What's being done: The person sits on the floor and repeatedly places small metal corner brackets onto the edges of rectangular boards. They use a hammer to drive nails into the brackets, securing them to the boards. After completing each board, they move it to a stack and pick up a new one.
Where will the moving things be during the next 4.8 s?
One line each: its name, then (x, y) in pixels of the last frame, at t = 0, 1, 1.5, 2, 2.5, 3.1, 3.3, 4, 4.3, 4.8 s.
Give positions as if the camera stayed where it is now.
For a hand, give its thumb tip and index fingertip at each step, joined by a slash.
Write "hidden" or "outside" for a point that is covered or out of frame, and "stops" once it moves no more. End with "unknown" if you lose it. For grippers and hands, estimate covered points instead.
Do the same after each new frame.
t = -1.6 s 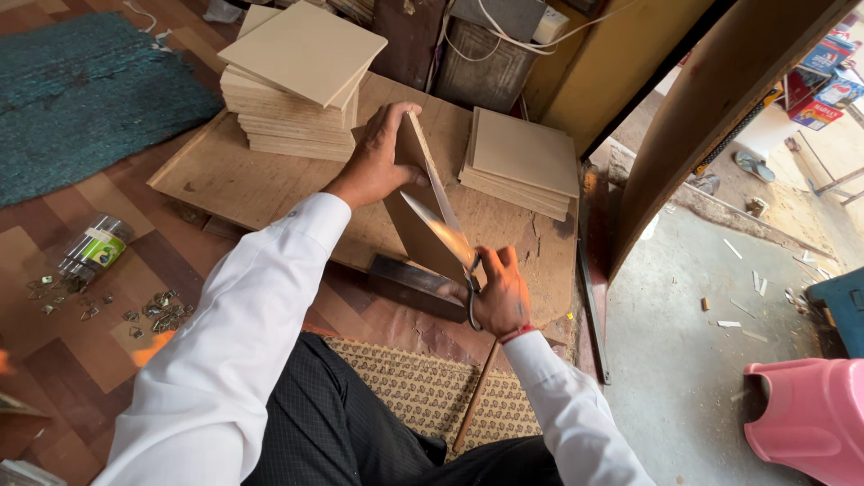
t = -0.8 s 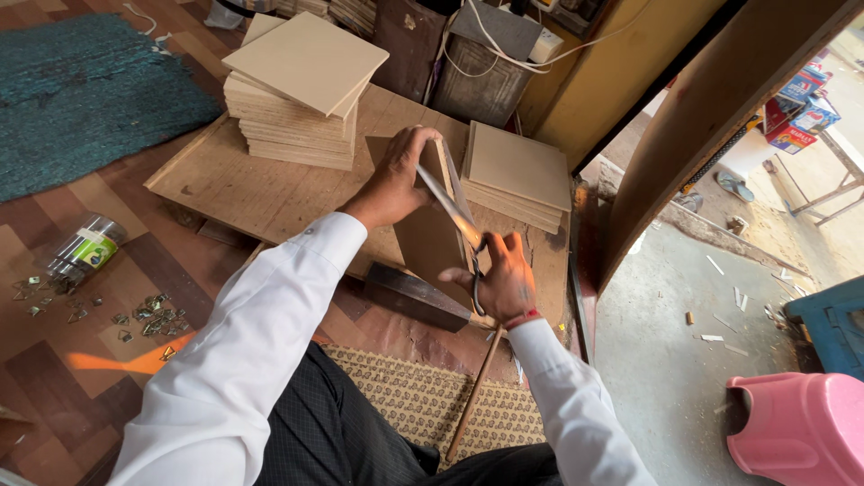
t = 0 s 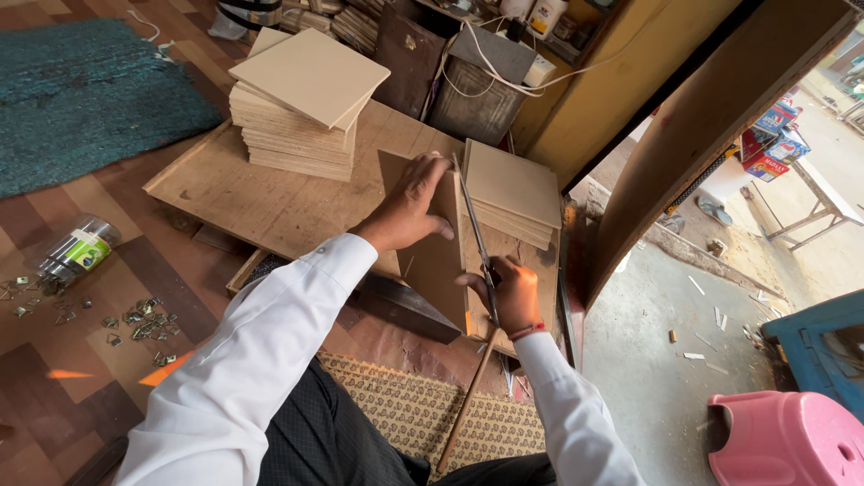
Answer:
tan rectangular board: (432, 252) (463, 250) (508, 293) (532, 287) (452, 295) (412, 265) (415, 260) (420, 255) (430, 256) (431, 256)
large metal scissors: (482, 250) (540, 247) (580, 328) (547, 338) (575, 315) (569, 401) (562, 397) stops
left hand: (451, 235)/(453, 169) (420, 228)/(412, 204) (445, 303)/(434, 260) (520, 385)/(521, 336) (418, 305)/(424, 298) (395, 291)/(397, 299) (395, 290)/(398, 297) (367, 287)/(365, 269) (368, 293)/(375, 288) (376, 292)/(374, 288)
right hand: (456, 277)/(488, 267) (498, 282)/(505, 265) (568, 319)/(563, 312) (523, 329)/(506, 321) (542, 329)/(542, 332) (554, 425)/(573, 407) (553, 411)/(561, 400) (447, 338)/(457, 318) stops

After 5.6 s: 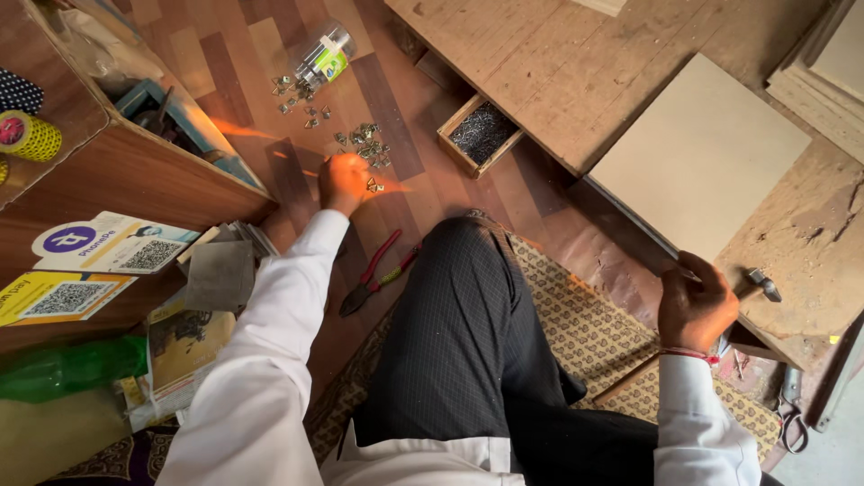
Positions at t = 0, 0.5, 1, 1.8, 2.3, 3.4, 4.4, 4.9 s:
small metal hanger bracket: hidden hidden (631, 242) (636, 230) (637, 229) stops
left hand: (369, 163)/(369, 164) (382, 174)/(379, 169) (637, 234)/(633, 230) (645, 215)/(639, 214) (642, 214)/(638, 213) (471, 148)/(482, 143) (625, 186)/(632, 185) (638, 199)/(649, 196)
right hand: (671, 267)/(685, 260) (625, 281)/(634, 272) (630, 250)/(619, 246) (635, 234)/(626, 239) (634, 238)/(626, 236) (641, 219)/(631, 231) stops

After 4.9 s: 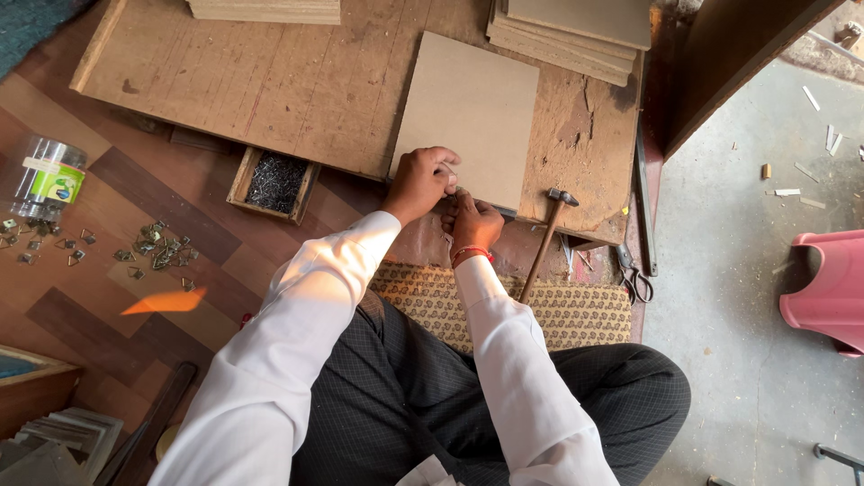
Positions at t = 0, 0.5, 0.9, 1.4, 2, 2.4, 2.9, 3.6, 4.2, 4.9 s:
wooden-handled hammer: (536, 265) (536, 265) (536, 265) (536, 265) (534, 270) (498, 247) (488, 257) (493, 232) (516, 242) (515, 272)
left hand: (448, 174)/(454, 167) (454, 174)/(457, 174) (456, 187)/(456, 187) (451, 185)/(455, 186) (454, 185)/(458, 188) (454, 185)/(458, 188) (456, 184)/(456, 186) (435, 184)/(454, 176) (439, 190)/(457, 178) (277, 191)/(284, 186)
right hand: (462, 188)/(456, 201) (463, 189)/(458, 202) (463, 189)/(456, 204) (463, 189)/(456, 204) (534, 263)/(522, 262) (496, 292)/(507, 272) (488, 298)/(493, 286) (495, 287)/(502, 267) (509, 287)/(505, 273) (517, 280)/(495, 274)

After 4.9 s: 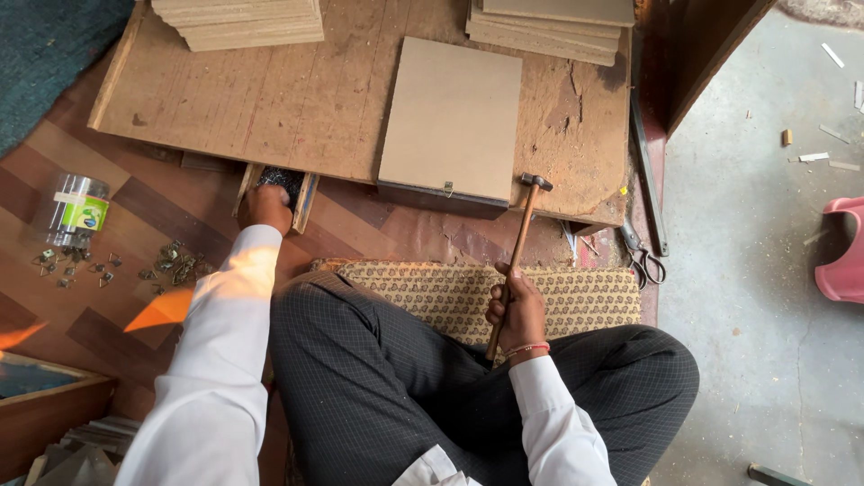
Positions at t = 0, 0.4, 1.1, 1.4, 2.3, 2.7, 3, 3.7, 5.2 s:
wooden-handled hammer: (516, 262) (514, 262) (512, 263) (512, 262) (487, 255) (499, 240) (485, 249) (497, 244) (508, 249)
left hand: (283, 205)/(290, 199) (288, 181)/(290, 174) (446, 180)/(447, 182) (443, 180)/(446, 181) (449, 184)/(452, 185) (449, 186)/(452, 182) (434, 181)/(445, 167) (444, 182)/(457, 176) (431, 183)/(427, 196)
right hand: (518, 270)/(497, 266) (515, 270)/(495, 265) (512, 271)/(493, 268) (511, 271)/(493, 268) (490, 288)/(497, 274) (497, 286)/(504, 273) (496, 280)/(505, 264) (504, 282)/(514, 266) (504, 278)/(502, 273)

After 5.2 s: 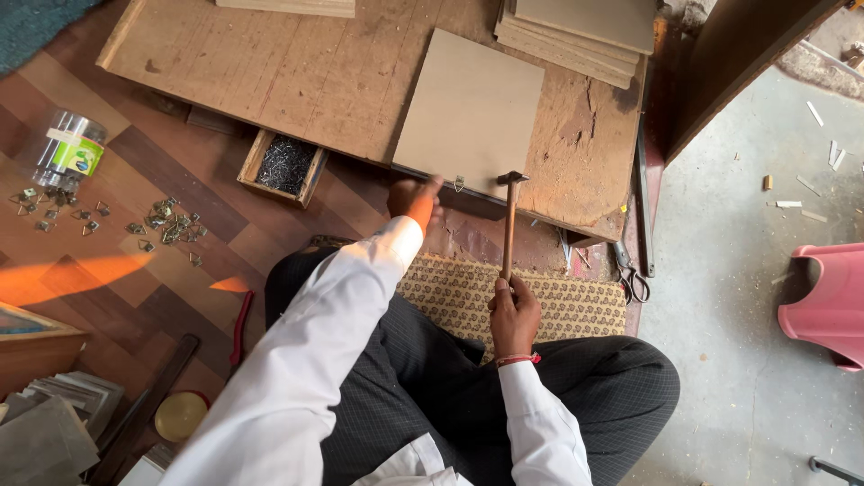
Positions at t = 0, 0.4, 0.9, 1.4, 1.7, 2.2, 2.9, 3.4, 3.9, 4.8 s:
wooden-handled hammer: (508, 251) (498, 248) (487, 252) (502, 235) (500, 238) (544, 254) (518, 246) (488, 233) (490, 238) (510, 232)
left hand: (440, 176)/(434, 189) (456, 184)/(455, 194) (446, 173)/(442, 190) (448, 174)/(442, 189) (440, 176)/(439, 190) (437, 142)/(430, 150) (417, 158)/(393, 139) (422, 166)/(390, 150) stops
right hand: (501, 279)/(498, 273) (493, 278)/(491, 274) (487, 285)/(494, 277) (497, 284)/(507, 270) (494, 287)/(504, 276) (531, 278)/(522, 270) (504, 281)/(501, 274) (496, 284)/(508, 266) (500, 277)/(500, 271) (510, 276)/(507, 269)

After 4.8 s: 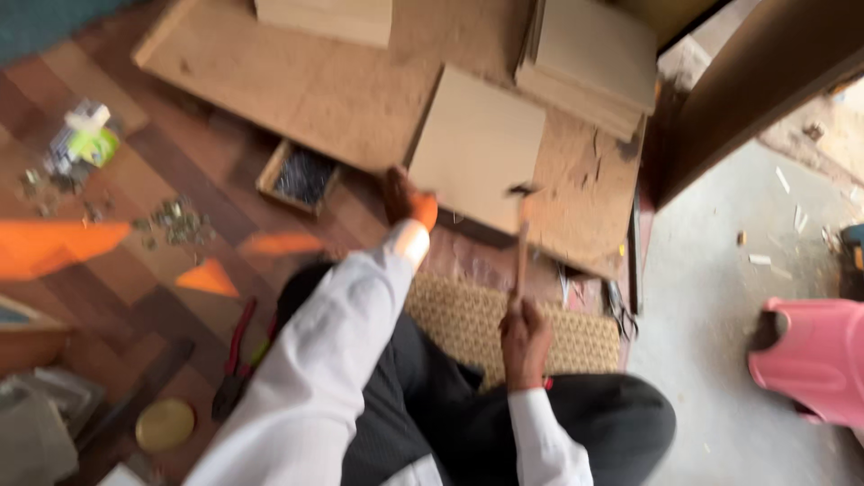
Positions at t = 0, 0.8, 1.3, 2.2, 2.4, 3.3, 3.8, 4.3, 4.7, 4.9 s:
tan rectangular board: (477, 149) (559, 134) (506, 199) (557, 180) (593, 135) (603, 40) stops
tan rectangular board: hidden outside outside outside outside outside outside outside (497, 89) (544, 117)
wooden-handled hammer: (520, 263) (552, 295) (552, 295) (552, 295) (552, 295) (552, 295) (592, 239) (600, 230) stops
left hand: (438, 192)/(405, 171) (520, 208)/(517, 186) (413, 135)/(413, 142) (436, 167)/(451, 175) (429, 166)/(436, 175) (410, 118)/(407, 119) outside (354, 56)/(351, 42) (425, 141)/(423, 127) (463, 154)/(458, 132)
right hand: (511, 306)/(507, 299) (572, 253)/(546, 239) (540, 247)/(521, 238) (600, 238)/(593, 221) (601, 172)/(599, 167) (504, 312)/(531, 271) (565, 268)/(565, 250) (555, 239)/(569, 234) (554, 236)/(564, 226) (559, 233)/(559, 223)

